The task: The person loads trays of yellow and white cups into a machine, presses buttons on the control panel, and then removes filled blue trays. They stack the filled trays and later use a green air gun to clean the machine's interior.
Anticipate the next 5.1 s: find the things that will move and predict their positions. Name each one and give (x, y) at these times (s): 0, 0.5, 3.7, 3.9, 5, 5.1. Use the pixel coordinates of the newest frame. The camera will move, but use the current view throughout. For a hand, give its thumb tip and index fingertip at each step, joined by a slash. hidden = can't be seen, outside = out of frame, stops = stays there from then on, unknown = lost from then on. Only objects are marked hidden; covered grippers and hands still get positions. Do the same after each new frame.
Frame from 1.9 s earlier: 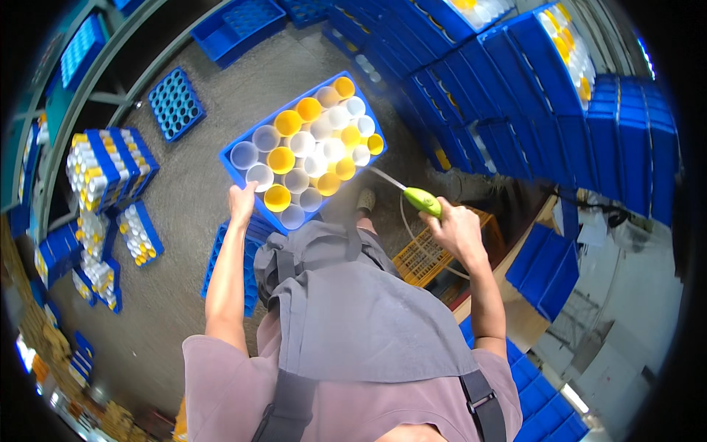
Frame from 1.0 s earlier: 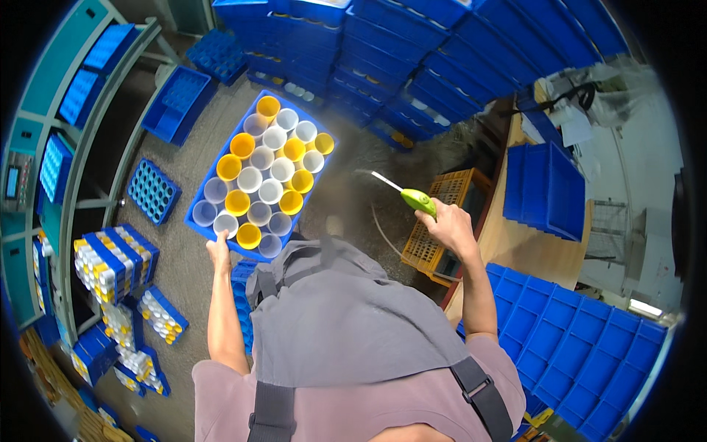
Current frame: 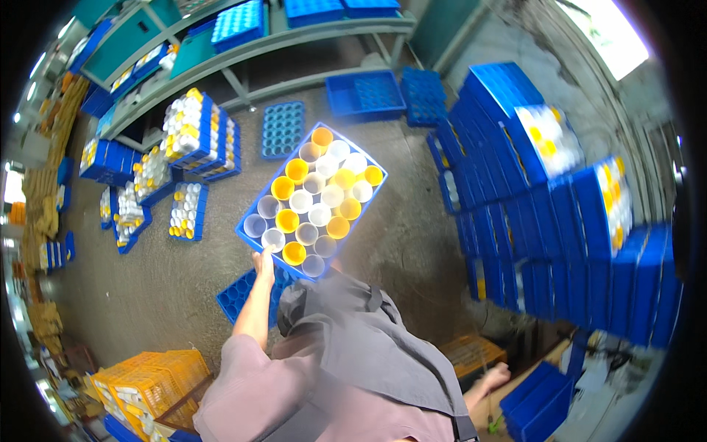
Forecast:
blue tray of yellow and white cups: (313, 201) (230, 158) (193, 48) stops
left hand: (273, 246)/(271, 246) (222, 209)/(224, 209) (187, 61)/(178, 62) stops
right hand: (501, 363)/(500, 366) (366, 226)/(377, 221) unknown

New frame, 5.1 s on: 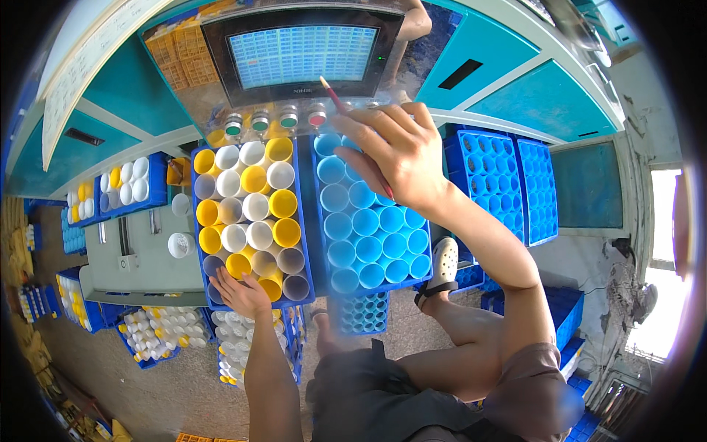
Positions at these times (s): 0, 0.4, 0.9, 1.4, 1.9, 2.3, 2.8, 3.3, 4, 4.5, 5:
red stylus pen: (344, 112) (337, 109) (340, 110) (337, 109) (365, 107) (363, 106) (287, 104) (318, 88) (324, 114) (323, 101) (323, 98)
right hand: (340, 147)/(340, 121) (342, 135)/(337, 118) (343, 132)/(338, 117) (341, 132)/(337, 114) (366, 111)/(358, 97) (365, 113)/(358, 99) (296, 134)/(290, 108) (329, 102)/(318, 92) (327, 128)/(328, 121) (335, 114)/(324, 103) (340, 114)/(329, 103)

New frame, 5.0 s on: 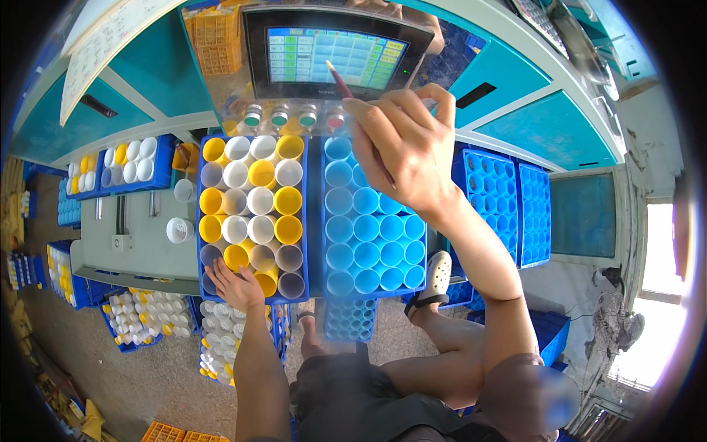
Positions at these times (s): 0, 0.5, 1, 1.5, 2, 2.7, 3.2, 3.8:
red stylus pen: (351, 102) (364, 112) (405, 100) (378, 106) (380, 104) (345, 102) (360, 119) (348, 122)
right hand: (365, 119)/(357, 106) (367, 127)/(369, 119) (409, 111)/(405, 104) (386, 126)/(383, 114) (384, 124)/(384, 111) (353, 123)/(347, 104) (366, 135)/(364, 133) (342, 141)/(354, 133)

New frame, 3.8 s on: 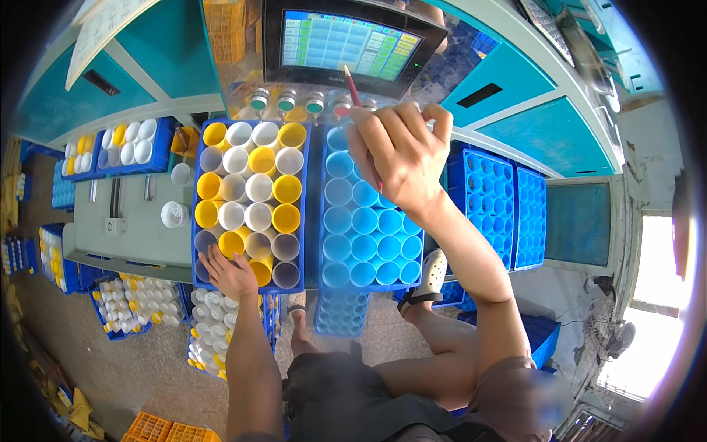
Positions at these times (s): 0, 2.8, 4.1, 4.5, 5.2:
pair of blue cups: hidden hidden (453, 304) (437, 384) (445, 360)
pair of blue cups: hidden hidden (491, 324) (461, 384) (475, 352)

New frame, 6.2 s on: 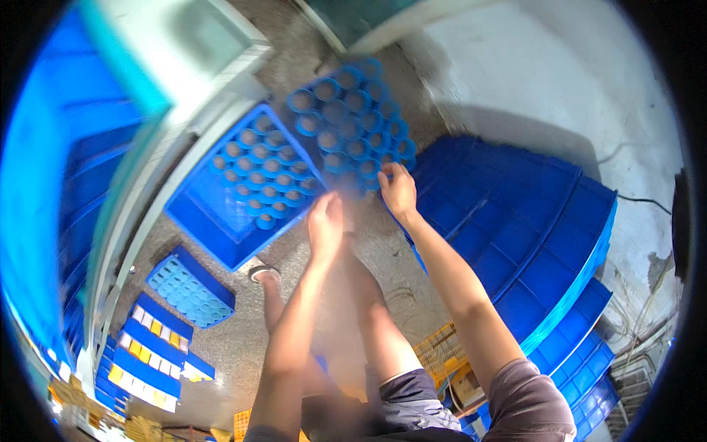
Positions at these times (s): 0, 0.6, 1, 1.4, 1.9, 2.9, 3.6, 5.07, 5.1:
pair of blue cups: hidden (42, 260) (86, 425) (342, 251) (365, 193) hidden hidden hidden hidden
pair of blue cups: hidden (91, 119) (204, 264) (419, 201) (409, 173) hidden hidden hidden hidden
left hand: (337, 198)/(333, 191) (55, 235)/(64, 245) (95, 395)/(109, 398) (344, 246)/(338, 253) (368, 194)/(360, 199) (214, 333)/(207, 315) unknown
right hand: (381, 173)/(385, 167) (80, 122)/(99, 114) (314, 294)/(377, 297) (422, 201)/(428, 199) (412, 174)/(416, 173) (235, 247)/(195, 230) unknown

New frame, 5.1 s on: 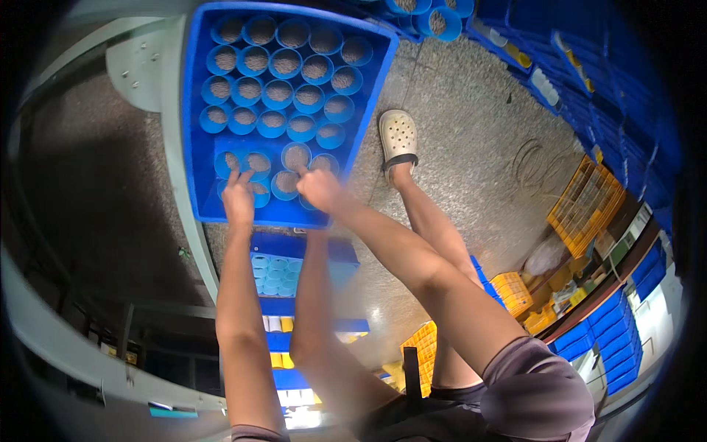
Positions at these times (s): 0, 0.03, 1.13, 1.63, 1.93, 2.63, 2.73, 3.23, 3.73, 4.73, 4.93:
left hand: (244, 187)/(250, 171) (249, 184)/(255, 168) (319, 331)/(314, 324) (346, 309)/(342, 306) (362, 279)/(363, 273) (245, 177)/(250, 172) (241, 174)/(245, 164) (245, 198)/(239, 185) (360, 299)/(359, 281) unknown

